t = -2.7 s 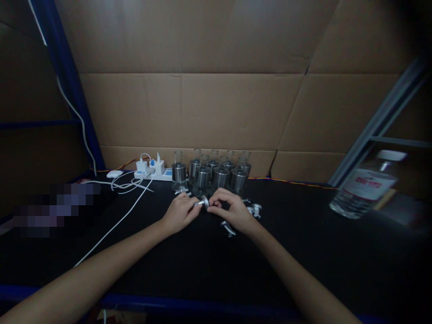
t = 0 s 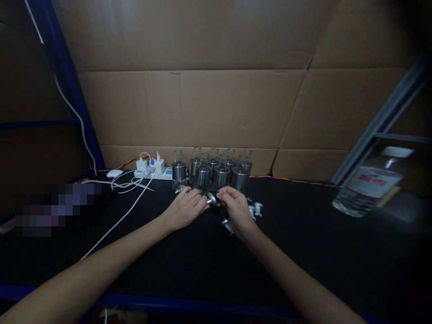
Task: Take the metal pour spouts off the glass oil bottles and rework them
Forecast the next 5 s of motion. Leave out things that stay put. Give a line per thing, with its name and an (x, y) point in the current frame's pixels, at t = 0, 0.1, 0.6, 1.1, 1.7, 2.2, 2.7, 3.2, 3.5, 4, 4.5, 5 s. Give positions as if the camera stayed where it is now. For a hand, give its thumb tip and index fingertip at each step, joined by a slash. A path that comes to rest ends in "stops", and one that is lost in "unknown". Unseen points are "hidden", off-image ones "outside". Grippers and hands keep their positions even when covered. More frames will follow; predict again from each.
metal pour spout: (211, 199) (211, 199) (211, 200) (212, 202) (212, 202) (202, 193) (195, 185) (184, 176) (178, 175) (183, 181) hidden hidden
metal pour spout: (180, 189) (180, 189) (180, 189) (180, 189) (180, 189) (180, 189) (180, 189) (180, 189) (180, 189) (180, 189) (190, 203) (188, 202)
left hand: (207, 206)/(204, 204) (207, 206)/(203, 204) (207, 206)/(204, 203) (206, 206)/(205, 202) (206, 206)/(206, 201) (197, 198)/(197, 196) (191, 191)/(192, 187) (180, 182)/(182, 174) (173, 177)/(174, 172) (179, 182)/(178, 182) (193, 204)/(190, 205) (193, 202)/(188, 201)
right hand: (217, 193)/(220, 198) (217, 194)/(220, 198) (218, 193)/(220, 198) (218, 193)/(221, 198) (218, 193)/(221, 199) (240, 181)/(243, 185) (228, 195)/(229, 198) (224, 203)/(227, 209) (223, 202)/(225, 209) (226, 198)/(228, 201) (224, 198)/(227, 201) (226, 194)/(229, 198)

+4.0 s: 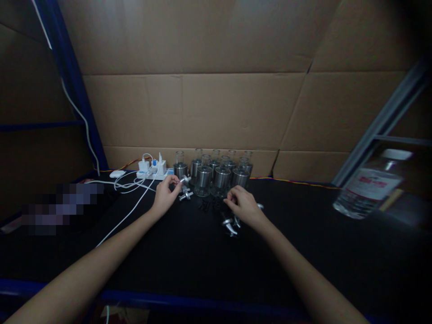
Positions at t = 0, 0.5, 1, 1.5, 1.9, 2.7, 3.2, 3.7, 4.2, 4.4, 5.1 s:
metal pour spout: (186, 194) (193, 203) (191, 202) (189, 199) (187, 200) (186, 199) (176, 190) (178, 193) (180, 194) (175, 195) (170, 192)
left hand: (181, 182)/(180, 183) (195, 205)/(191, 206) (195, 202)/(190, 201) (196, 203)/(198, 187) (193, 202)/(195, 193) (195, 203)/(196, 192) (202, 210)/(207, 204) (190, 202)/(194, 200) (182, 196)/(182, 196) (180, 197)/(178, 194) (174, 194)/(174, 184)
right hand: (227, 199)/(229, 202) (225, 199)/(228, 202) (227, 195)/(230, 199) (228, 195)/(231, 198) (229, 194)/(232, 197) (249, 188)/(250, 189) (231, 225)/(230, 217) (229, 222)/(232, 217) stops

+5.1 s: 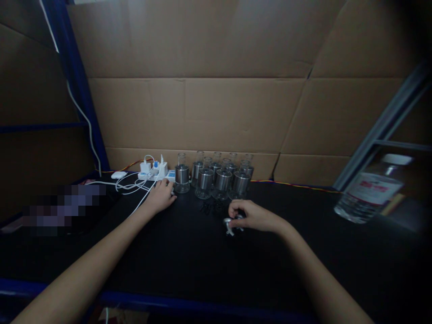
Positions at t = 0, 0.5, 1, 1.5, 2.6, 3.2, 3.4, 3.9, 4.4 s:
left hand: (175, 196)/(175, 185) (177, 196)/(175, 185) (181, 196)/(176, 187) (176, 194)/(170, 186) (181, 194)/(174, 186) (187, 192)/(180, 185) (187, 193)/(180, 187) (187, 194)/(182, 187) (179, 192)/(177, 189)

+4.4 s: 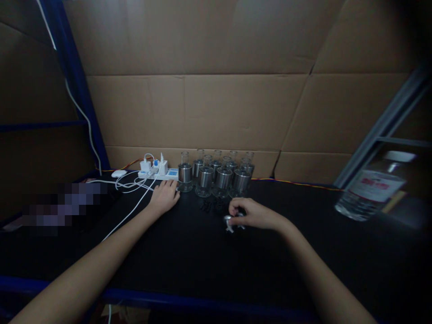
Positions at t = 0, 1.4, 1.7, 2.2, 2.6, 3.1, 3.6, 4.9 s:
metal pour spout: (229, 223) (229, 223) (228, 223) (228, 223) (228, 223) (220, 209) (209, 208) (201, 209)
left hand: (180, 191)/(177, 187) (182, 191)/(181, 180) (181, 191)/(181, 182) (178, 189)/(179, 181) (176, 188)/(177, 179) (178, 184)/(178, 171) (207, 214)/(216, 198) (206, 210)/(203, 207)
right hand: (229, 222)/(234, 217) (229, 222)/(233, 217) (229, 221)/(233, 217) (229, 221)/(233, 218) (229, 221)/(233, 217) (222, 205)/(228, 205) (212, 202)/(213, 204) (209, 206)/(209, 202)

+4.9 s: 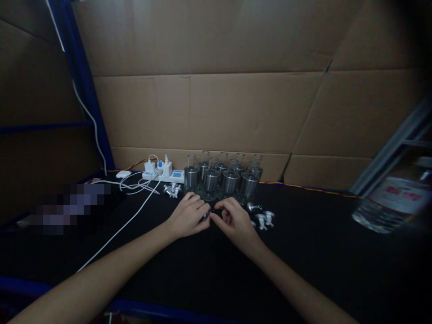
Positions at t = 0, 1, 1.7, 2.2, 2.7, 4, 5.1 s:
right hand: (215, 213)/(215, 209) (214, 215)/(213, 221) (213, 215)/(213, 220) (212, 213)/(211, 218) (213, 216)/(213, 219) (213, 212)/(211, 216) (214, 209)/(212, 210)

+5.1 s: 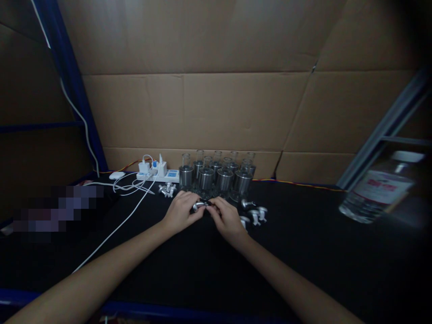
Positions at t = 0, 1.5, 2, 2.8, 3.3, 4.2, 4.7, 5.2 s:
right hand: (209, 206)/(207, 208) (213, 204)/(208, 208) (213, 205)/(209, 200) (209, 210)/(206, 209) (214, 201)/(210, 203) (225, 201)/(224, 203) (221, 202)/(221, 204) (208, 205)/(206, 212)

